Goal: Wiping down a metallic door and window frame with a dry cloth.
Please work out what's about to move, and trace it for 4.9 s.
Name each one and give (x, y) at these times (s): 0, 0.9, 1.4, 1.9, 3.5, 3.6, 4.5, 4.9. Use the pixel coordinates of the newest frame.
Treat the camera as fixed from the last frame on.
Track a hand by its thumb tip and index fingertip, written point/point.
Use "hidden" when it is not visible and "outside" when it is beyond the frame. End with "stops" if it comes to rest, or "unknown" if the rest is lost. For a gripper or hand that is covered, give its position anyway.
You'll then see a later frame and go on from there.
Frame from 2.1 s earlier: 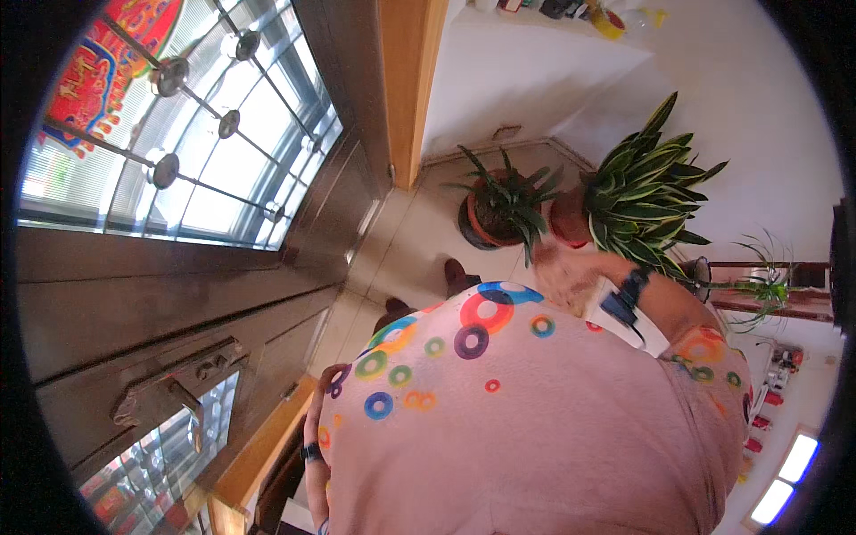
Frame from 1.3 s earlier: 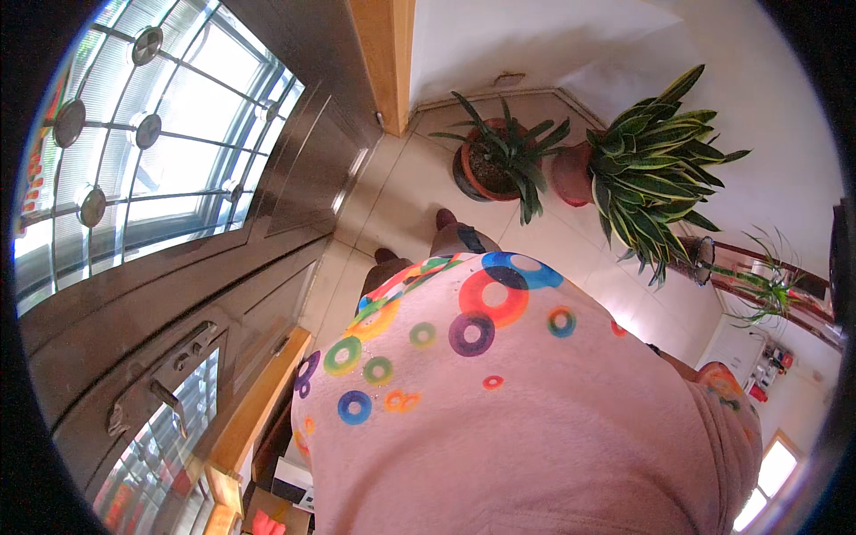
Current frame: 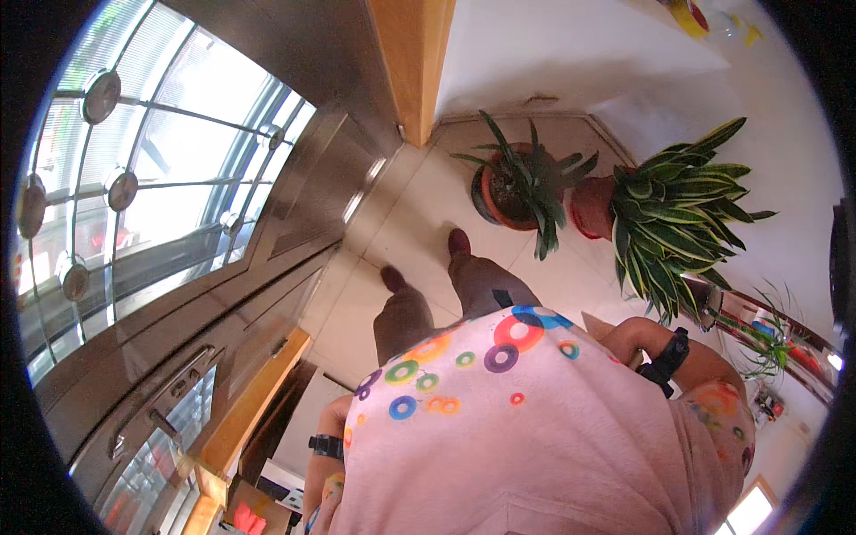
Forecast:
tan cleaning cloth: hidden hidden hidden hidden (429, 104) (417, 117) (420, 134) (418, 135)
left hand: (366, 398)/(365, 381) (384, 332)/(380, 318) (375, 337)/(376, 331) (358, 317)/(358, 309) (366, 305)/(361, 298) (366, 302)/(362, 295) stops
right hand: (596, 386)/(574, 372) outside (424, 70)/(446, 61) (424, 91)/(446, 74) (414, 120)/(426, 115) (410, 112)/(417, 110) (411, 145)/(407, 140) (404, 142)/(399, 138)

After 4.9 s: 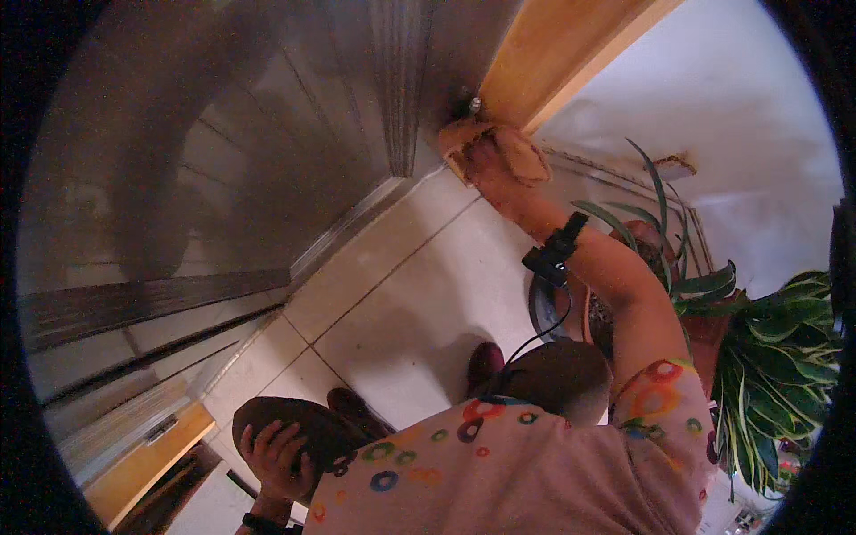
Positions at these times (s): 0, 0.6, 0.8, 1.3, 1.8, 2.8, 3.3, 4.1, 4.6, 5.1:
tan cleaning cloth: (495, 147) (472, 171) (494, 158) outside outside outside outside (447, 147) (427, 175) (385, 122)
left hand: (303, 451)/(300, 439) (302, 450)/(298, 437) (306, 447)/(303, 436) (310, 440)/(304, 427) (373, 327)/(209, 117) unknown
right hand: (463, 152)/(454, 141) (455, 168)/(456, 167) (475, 163)/(475, 162) outside (307, 74)/outside (785, 162)/(792, 126) (802, 194)/(817, 188) outside outside outside

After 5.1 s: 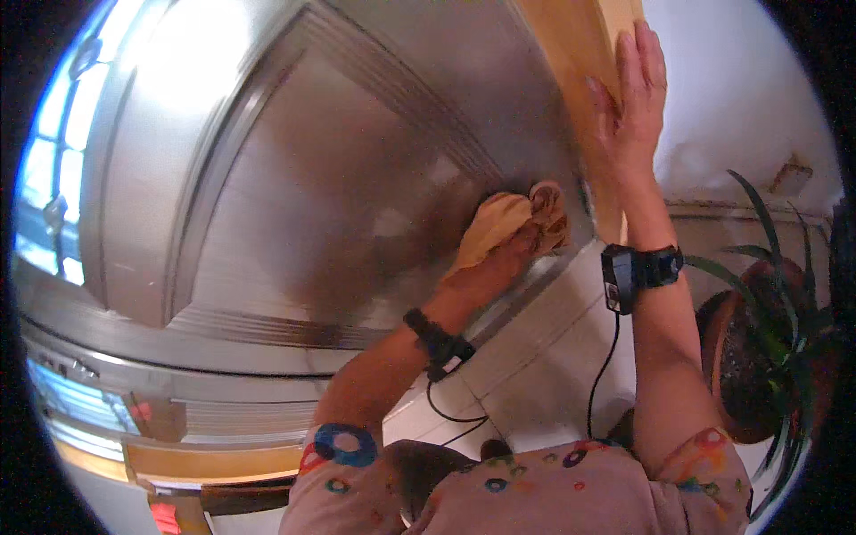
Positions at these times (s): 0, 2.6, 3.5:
tan cleaning cloth: (511, 225) (464, 342) (272, 149)
left hand: (534, 224)/(536, 211) (483, 338)/(465, 332) (365, 128)/(382, 91)

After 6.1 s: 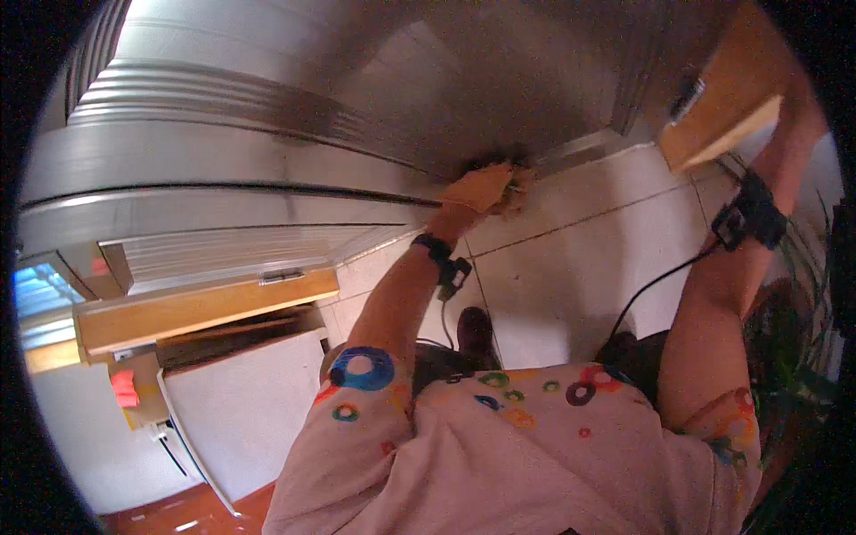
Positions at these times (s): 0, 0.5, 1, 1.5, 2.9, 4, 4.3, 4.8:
tan cleaning cloth: (490, 187) (292, 151) (327, 144) (425, 219) (349, 205) (144, 278) (214, 275) (302, 267)
left hand: (515, 195)/(516, 175) (268, 188)/(231, 164) (330, 182)/(313, 163) (447, 218)/(457, 208) (350, 225)/(339, 211) (172, 263)/(153, 265) (240, 258)/(221, 262) (329, 251)/(306, 261)

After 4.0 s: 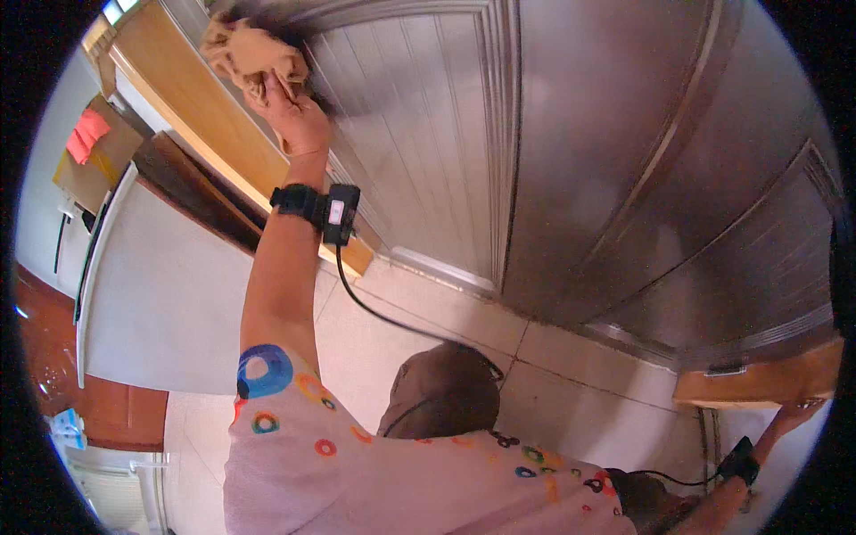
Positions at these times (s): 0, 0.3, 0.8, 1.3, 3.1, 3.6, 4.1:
tan cleaning cloth: (254, 56) (306, 144) (362, 221) (432, 262) (527, 252) (302, 72) (310, 143)
left hand: (295, 83)/(279, 58) (346, 160)/(328, 142) (398, 234)/(371, 220) (448, 270)/(439, 252) (535, 271)/(565, 250) (286, 44)/(262, 19) (273, 105)/(258, 96)

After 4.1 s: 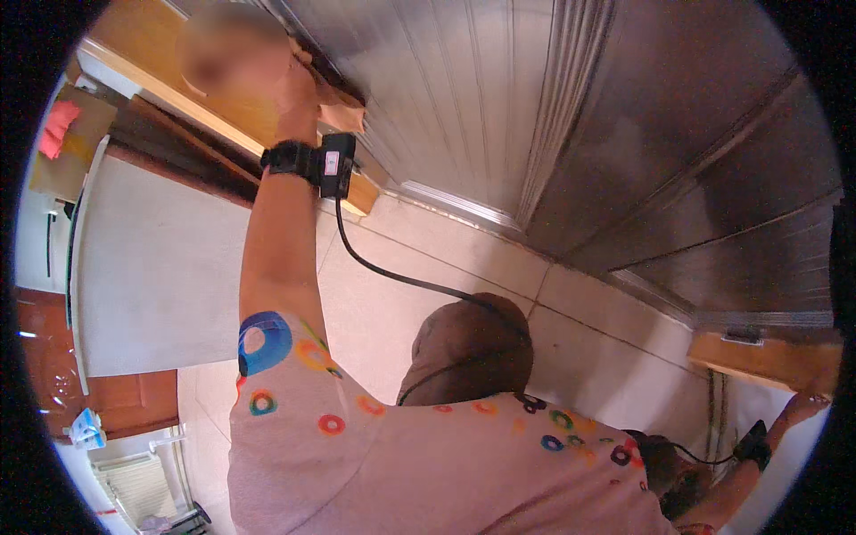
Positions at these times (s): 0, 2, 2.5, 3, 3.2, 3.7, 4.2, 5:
tan cleaning cloth: (301, 80) (518, 259) (566, 314) hidden hidden (743, 246) hidden hidden
left hand: (254, 42)/(236, 35) (492, 291)/(505, 272) (554, 333)/(567, 315) unknown

